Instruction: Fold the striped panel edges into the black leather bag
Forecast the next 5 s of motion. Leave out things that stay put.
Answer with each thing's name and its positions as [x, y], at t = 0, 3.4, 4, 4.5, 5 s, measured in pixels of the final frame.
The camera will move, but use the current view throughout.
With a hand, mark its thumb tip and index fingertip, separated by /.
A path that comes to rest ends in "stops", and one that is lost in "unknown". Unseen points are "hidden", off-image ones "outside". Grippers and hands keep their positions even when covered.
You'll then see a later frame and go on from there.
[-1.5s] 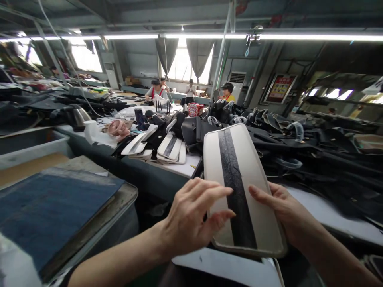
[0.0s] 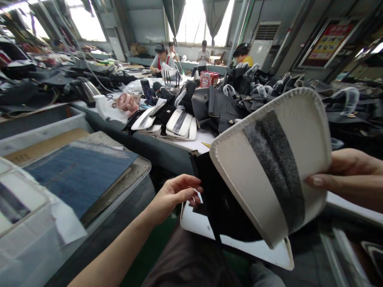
cream panel with dark stripe: [274, 166] [231, 212] [233, 212] [238, 218] [239, 220]
black leather bag: [224, 203] hidden [187, 236] [190, 244] [190, 244]
right hand: [310, 184]/[291, 174] [201, 214]/[194, 200] [196, 208]/[192, 198] stops

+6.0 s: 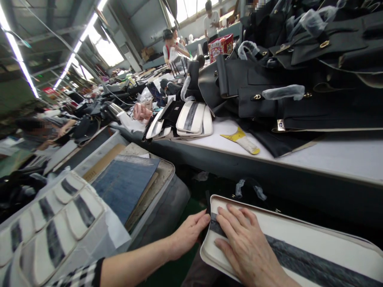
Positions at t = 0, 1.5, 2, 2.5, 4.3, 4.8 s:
cream panel with dark stripe: [287, 255] [256, 248] [266, 250] [281, 258] [299, 261] [291, 254]
black leather bag: [212, 275] hidden [221, 234] outside hidden hidden
right hand: [219, 232]/[215, 219] [220, 231]/[203, 219] [218, 233]/[204, 218] [225, 234]/[221, 210] unknown

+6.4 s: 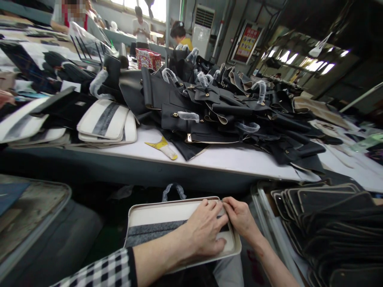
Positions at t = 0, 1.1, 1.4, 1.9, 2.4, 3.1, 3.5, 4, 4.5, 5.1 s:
cream panel with dark stripe: [181, 230] [177, 230] [177, 228] [176, 229] [179, 225] [189, 228] [186, 228] [183, 229] [176, 241] [181, 227]
black leather bag: [200, 275] [194, 280] [197, 277] [198, 275] [207, 274] [213, 279] [209, 275] [202, 278] [194, 282] [194, 275]
left hand: [228, 242]/[226, 222] [227, 243]/[227, 222] [228, 242]/[228, 227] [227, 239]/[227, 223] [227, 239]/[230, 227] [222, 202]/[230, 201] [219, 199]/[226, 204] [220, 201]/[226, 210] [218, 218]/[224, 223] [197, 231]/[204, 222]
right hand: [224, 201]/[220, 205] [233, 230]/[229, 222] [236, 231]/[228, 223] [234, 232]/[228, 224] [237, 229]/[228, 230] [235, 231]/[228, 221] [235, 230]/[228, 219] [234, 232]/[222, 220] [231, 222]/[229, 224] [222, 213]/[229, 216]

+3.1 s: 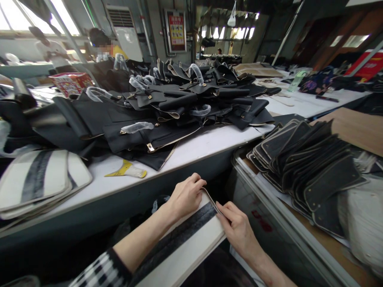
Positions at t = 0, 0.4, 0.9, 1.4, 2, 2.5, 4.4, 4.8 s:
cream panel with dark stripe: [177, 238] [177, 237] [174, 241] [170, 258] [170, 241] [168, 243] [177, 230] [174, 238]
black leather bag: [212, 269] [210, 267] [205, 275] [198, 285] [199, 275] [194, 272] [190, 210] [195, 197]
left hand: [199, 193]/[207, 187] [199, 190]/[207, 191] [200, 192]/[208, 197] [201, 210]/[208, 211] [183, 236]/[188, 222] [172, 233]/[180, 219] [183, 217]/[188, 198] [184, 218]/[188, 201]
right hand: [220, 212]/[212, 207] [219, 212]/[212, 204] [219, 213]/[208, 208] [213, 207]/[214, 208] [204, 202]/[214, 200] [196, 212]/[194, 212] [175, 200]/[179, 203] [166, 180]/[170, 195]

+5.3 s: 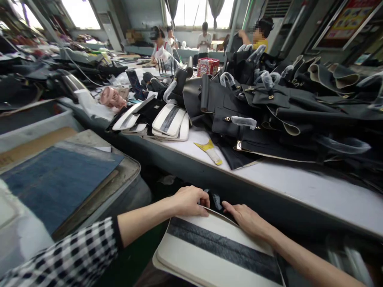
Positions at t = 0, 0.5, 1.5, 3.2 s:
cream panel with dark stripe: [218, 248] [210, 245] [196, 238] [208, 242]
black leather bag: [224, 218] [209, 213] [162, 235] [165, 230]
left hand: [206, 215]/[207, 209] [197, 211]/[199, 207] [180, 207]/[181, 212] [191, 191]/[191, 197]
right hand: [226, 206]/[221, 209] [211, 200]/[214, 217] [186, 195]/[192, 211] [187, 203]/[183, 202]

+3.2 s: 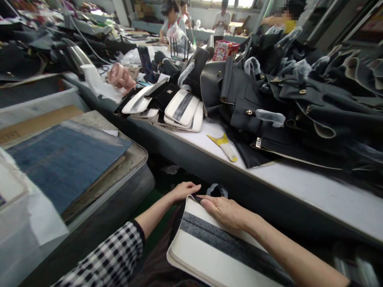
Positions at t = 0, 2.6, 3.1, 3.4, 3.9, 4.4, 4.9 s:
cream panel with dark stripe: [224, 242] [243, 253] [241, 248] [238, 251] [236, 253] [238, 251] [237, 249]
black leather bag: [178, 225] hidden hidden hidden outside outside outside
left hand: [205, 187]/[203, 193] outside outside outside outside outside [241, 283]/outside

